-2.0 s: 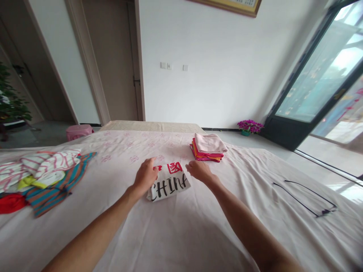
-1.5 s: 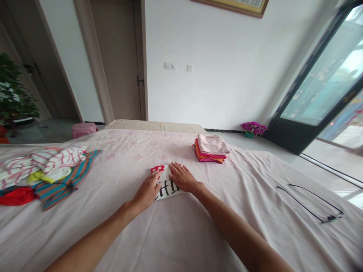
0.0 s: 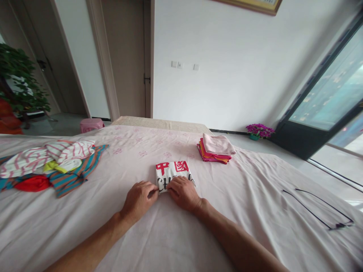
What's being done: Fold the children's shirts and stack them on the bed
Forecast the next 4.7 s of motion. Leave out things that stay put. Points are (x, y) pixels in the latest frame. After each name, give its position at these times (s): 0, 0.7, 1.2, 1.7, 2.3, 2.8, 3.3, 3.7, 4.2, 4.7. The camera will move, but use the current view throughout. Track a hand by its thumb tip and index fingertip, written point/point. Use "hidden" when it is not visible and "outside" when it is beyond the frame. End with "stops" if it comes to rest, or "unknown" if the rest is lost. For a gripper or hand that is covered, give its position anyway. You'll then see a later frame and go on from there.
white shirt with red and black CHINA print: (174, 174) (173, 177) (174, 177) (175, 175) (219, 127) (221, 137) (220, 140) (219, 142) stops
left hand: (156, 191)/(157, 194) (159, 189)/(157, 192) (158, 189)/(157, 177) (158, 186)/(156, 176) (156, 185)/(155, 176) (158, 184)/(157, 176) (157, 185)/(155, 176) (156, 185)/(155, 176) (154, 181)/(160, 178) (137, 172)/(142, 168)
right hand: (169, 189)/(168, 190) (187, 175)/(187, 166) (183, 176)/(184, 175) (182, 172)/(179, 168) (226, 129)/(226, 126) (228, 138)/(227, 134) unknown

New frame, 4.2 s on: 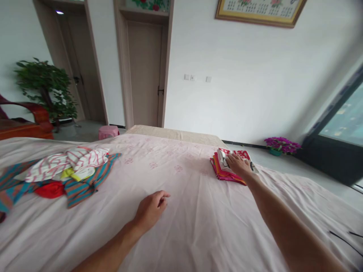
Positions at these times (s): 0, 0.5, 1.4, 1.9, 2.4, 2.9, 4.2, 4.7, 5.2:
white shirt with red stripes: (68, 162) (68, 162) (68, 161) (135, 183) (155, 183) (157, 184) (163, 197) (162, 168) (151, 164)
left hand: (164, 201)/(169, 197) (146, 188)/(152, 183) (89, 169)/(82, 165) (159, 195)/(172, 193) (131, 177)/(129, 169) (129, 175)/(130, 174) (171, 182)/(176, 176) (136, 135)/(139, 133) (122, 124)/(123, 123)
right hand: (228, 160)/(225, 158) (191, 187)/(191, 177) (184, 192)/(184, 183) (186, 193)/(184, 183) (190, 186)/(185, 183) (192, 187)/(188, 186) (184, 184)/(179, 182) (204, 173)/(199, 174) (202, 141)/(204, 146)

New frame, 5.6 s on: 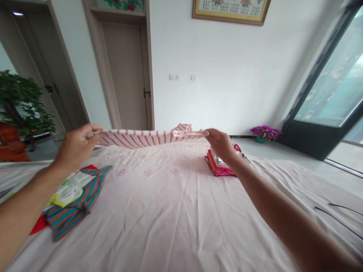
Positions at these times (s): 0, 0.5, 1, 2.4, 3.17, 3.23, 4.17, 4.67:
white shirt with red stripes: (152, 138) (158, 183) (158, 190) (159, 189) (156, 191) (155, 191) (158, 179) (161, 180)
left hand: (105, 136)/(105, 133) (109, 212)/(115, 212) (133, 189)/(135, 190) (113, 211)/(116, 198) (100, 234)/(110, 227) (101, 232)/(110, 227) unknown
right hand: (204, 135)/(201, 137) (205, 193)/(199, 194) (199, 185)/(190, 180) (201, 186)/(202, 176) (210, 216)/(199, 208) (210, 214)/(199, 208) (198, 181)/(198, 184) (197, 185)/(196, 183)

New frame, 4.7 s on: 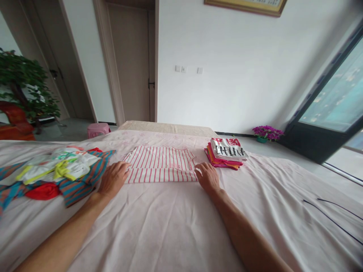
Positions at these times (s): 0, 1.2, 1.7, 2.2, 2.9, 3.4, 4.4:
white shirt with red stripes: (162, 165) (158, 173) (158, 173) (159, 173) (161, 177) (161, 178) (159, 179)
left hand: (129, 172)/(131, 167) (148, 186)/(154, 179) (141, 188)/(145, 176) (147, 173)/(149, 166) (137, 156)/(137, 151) (134, 153)/(135, 152) (121, 176)/(126, 177)
right hand: (195, 171)/(195, 170) (171, 190)/(165, 179) (175, 188)/(172, 175) (172, 171)/(171, 168) (187, 156)/(187, 154) (190, 155)/(188, 155) (201, 171)/(196, 170)

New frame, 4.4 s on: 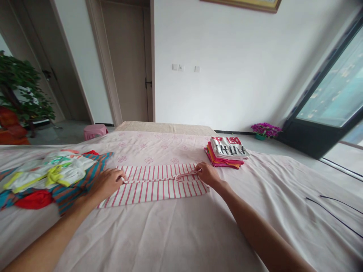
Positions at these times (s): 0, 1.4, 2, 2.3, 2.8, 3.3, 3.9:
white shirt with red stripes: (159, 182) (155, 183) (156, 184) (156, 183) (157, 184) (164, 183) (175, 182)
left hand: (119, 180)/(124, 182) (122, 182)/(116, 174) (123, 182)/(108, 180) (123, 182)/(111, 185) unknown
right hand: (202, 172)/(197, 171) (187, 182)/(188, 171) (177, 194)/(172, 180) (178, 194)/(173, 180) (178, 192)/(173, 178) (185, 180)/(181, 173) (190, 176)/(185, 171)

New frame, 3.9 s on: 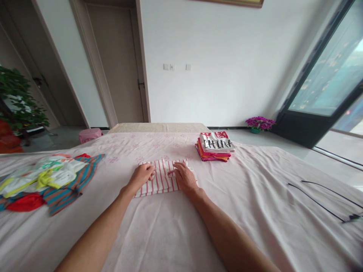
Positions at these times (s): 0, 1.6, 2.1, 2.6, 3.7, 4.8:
white shirt with red stripes: (162, 177) (161, 176) (157, 179) (152, 182) (152, 184) (159, 174)
left hand: (155, 168)/(155, 172) (142, 173)/(142, 175) unknown
right hand: (177, 170)/(172, 166) (196, 166)/(192, 161) (195, 167)/(191, 162) (195, 167)/(191, 163) (178, 172)/(174, 171) (170, 170)/(169, 166)

